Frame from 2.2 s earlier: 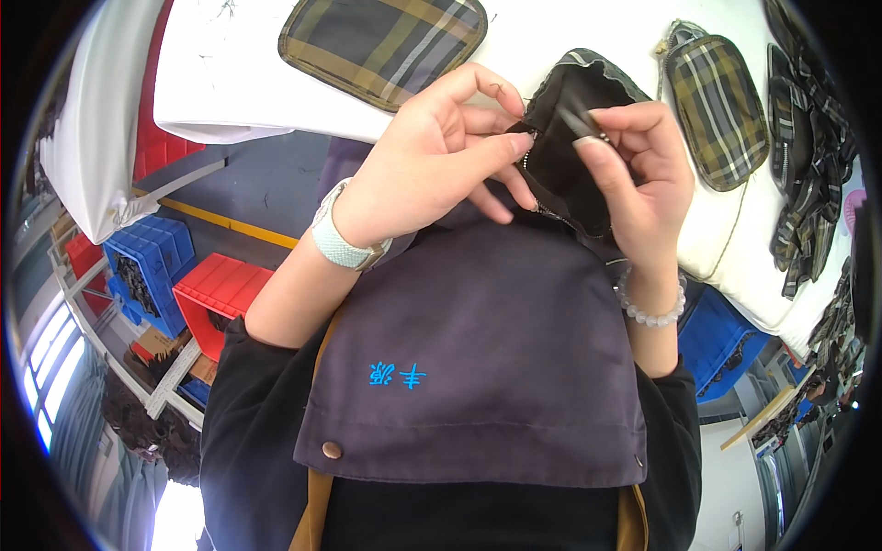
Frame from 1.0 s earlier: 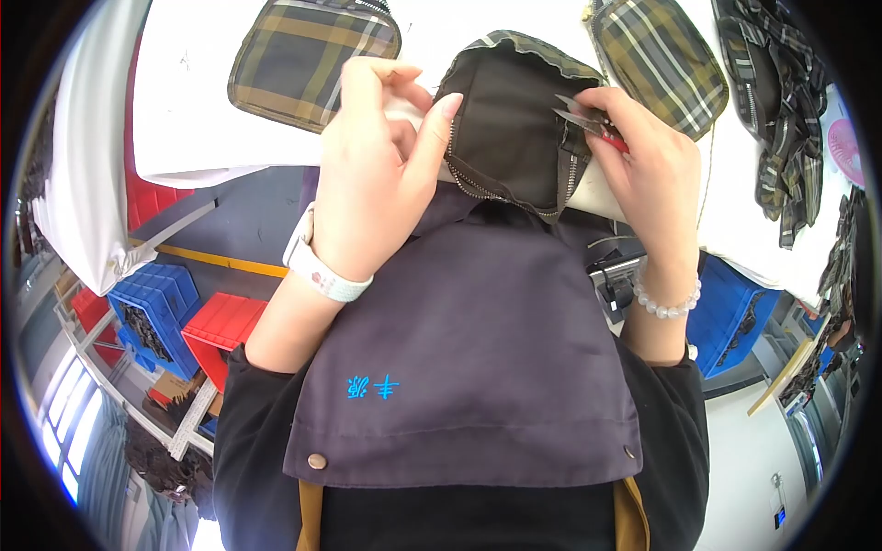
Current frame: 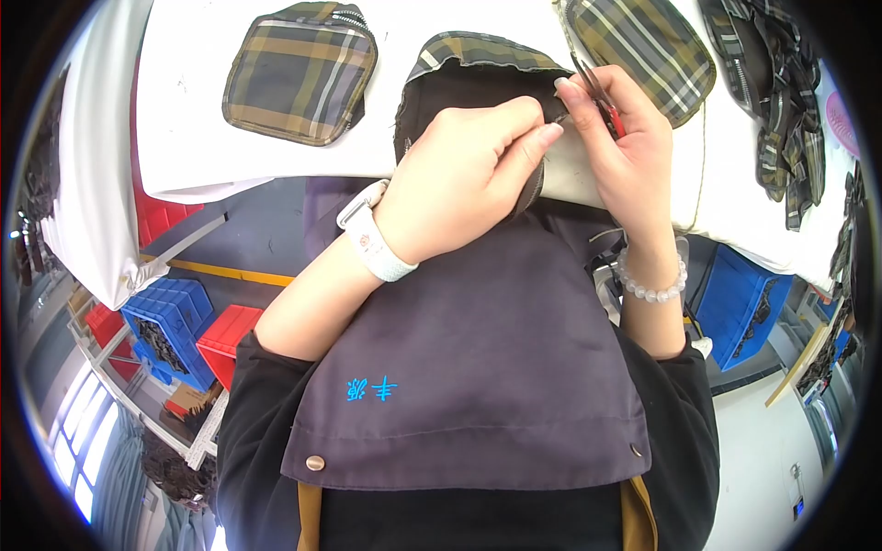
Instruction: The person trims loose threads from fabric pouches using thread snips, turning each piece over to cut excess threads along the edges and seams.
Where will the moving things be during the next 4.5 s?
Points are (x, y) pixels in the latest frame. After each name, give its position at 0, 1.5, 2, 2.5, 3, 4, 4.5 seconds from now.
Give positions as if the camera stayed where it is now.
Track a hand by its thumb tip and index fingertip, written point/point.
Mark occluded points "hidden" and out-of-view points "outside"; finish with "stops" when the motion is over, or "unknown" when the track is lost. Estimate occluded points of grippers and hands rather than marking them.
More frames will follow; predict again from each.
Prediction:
red-handled thread snips: (601, 101) (599, 128) (610, 139) (612, 187) (604, 182) (610, 187) (610, 187)
olive plaid zip pouch: (482, 96) (474, 102) (485, 104) (487, 106) (488, 108) stops
left hand: (549, 136)/(516, 152) (528, 119)/(515, 137) (545, 169)/(531, 144) (547, 170)/(549, 145) (548, 170)/(550, 145) (550, 162)/(544, 158) (551, 141)/(549, 135)
right hand: (561, 88)/(569, 93) (554, 125)/(580, 125) (579, 131)/(589, 137) (591, 185)/(614, 162) (584, 189)/(603, 168) (589, 189)/(608, 177) (593, 189)/(607, 177)

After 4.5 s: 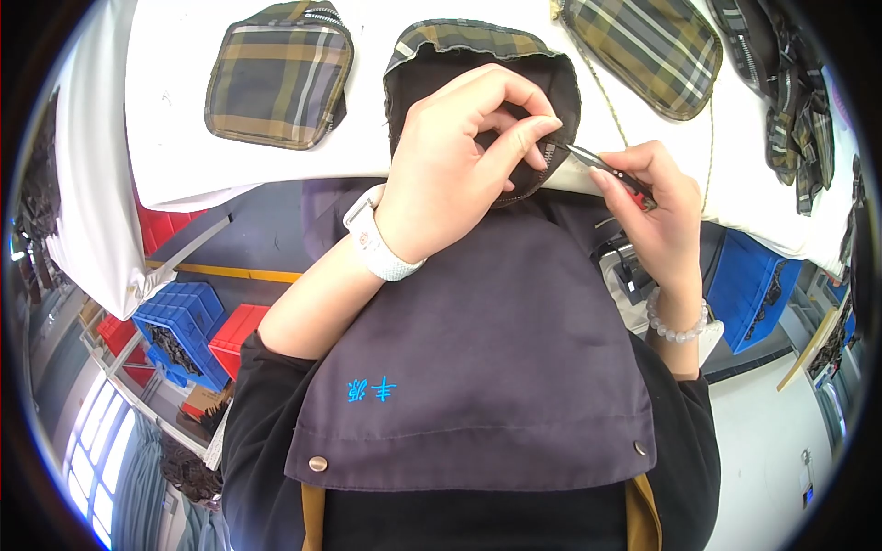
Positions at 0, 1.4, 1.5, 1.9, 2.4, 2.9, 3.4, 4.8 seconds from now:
red-handled thread snips: (613, 174) (591, 177) (593, 173) (629, 145) (625, 162) (609, 174) (607, 174) (607, 107)
olive plaid zip pouch: (481, 99) (478, 104) (476, 110) (476, 110) (474, 106) (473, 105) (474, 104) (506, 91)
left hand: (546, 128)/(544, 122) (518, 173)/(518, 169) (509, 163)/(515, 157) (310, 19)/(301, 29) (553, 169)/(550, 132) (562, 164)/(546, 138) (555, 156)/(547, 136) (293, 90)/(299, 101)
right hand: (596, 177)/(610, 164) (569, 183)/(586, 159) (568, 180)/(585, 158) (606, 137)/(603, 122) (600, 158)/(616, 132) (595, 177)/(607, 161) (595, 177)/(606, 160) (569, 89)/(592, 100)

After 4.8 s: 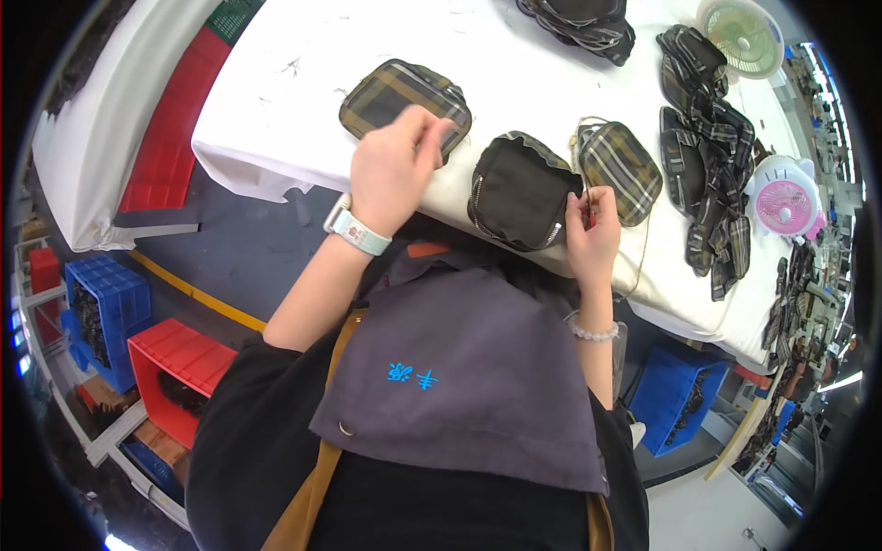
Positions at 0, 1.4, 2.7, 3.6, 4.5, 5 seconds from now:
red-handled thread snips: (588, 209) (471, 88) (487, 160) (494, 165) (480, 140) (505, 152)
olive plaid zip pouch: (524, 193) (598, 46) stops
olive plaid zip pouch: (405, 107) (398, 135) (423, 165) (420, 159) (392, 147) (396, 156)
left hand: (444, 130)/(438, 139) (343, 90)/(355, 72) (241, 17)/(248, 9) outside (456, 168)/(446, 120) (443, 151)/(443, 126)
right hand: (570, 196)/(581, 204) (453, 93)/(448, 68) (465, 158)/(466, 173) (470, 161)/(479, 174) (463, 141)/(461, 162) (492, 152)/(494, 139)

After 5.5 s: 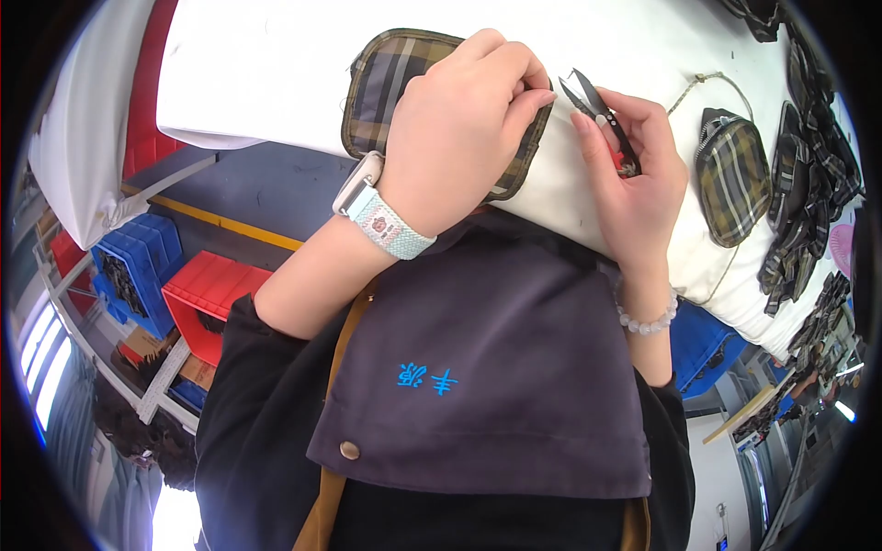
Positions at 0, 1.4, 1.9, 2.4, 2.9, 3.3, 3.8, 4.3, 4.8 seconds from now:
red-handled thread snips: (602, 121) (572, 185) (575, 193) (574, 192) (571, 191) (572, 196) (583, 174) (580, 173) (589, 172)
left hand: (541, 95)/(533, 79) (502, 135)/(506, 131) (511, 167)/(509, 140) (511, 169)/(511, 141) (511, 153)/(506, 146) (506, 162)/(502, 154) (527, 146)/(525, 120) (532, 125)/(519, 122) (523, 149)/(523, 119)
right hand: (577, 119)/(599, 100) (552, 182)/(567, 167) (559, 187)/(570, 174) (557, 188)/(570, 175) (556, 185)/(566, 174) (554, 193)/(564, 179) (562, 172)/(577, 157) (561, 165)/(576, 159) (569, 168)/(583, 156)

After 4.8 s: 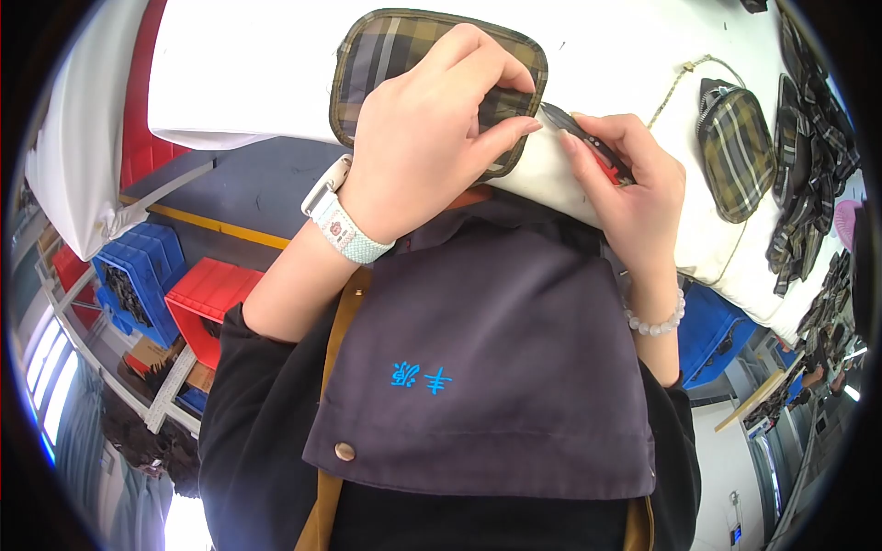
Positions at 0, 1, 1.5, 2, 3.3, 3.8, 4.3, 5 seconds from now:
red-handled thread snips: (588, 143) (568, 58) (528, 53) (586, 118) hidden (561, 157) (559, 157) (560, 175)
olive plaid zip pouch: (437, 96) (429, 88) (437, 108) (443, 110) (455, 112) stops
left hand: (518, 122)/(515, 89) (531, 139)/(500, 71) (484, 144)/(472, 101) (477, 135)/(508, 85) (494, 105)/(492, 96) (499, 108)/(498, 104) (491, 113)/(484, 101) (494, 150)/(512, 90)
right hand: (567, 140)/(582, 128) (542, 62)/(552, 86) (505, 60)/(534, 31) (558, 115)/(580, 96) unknown

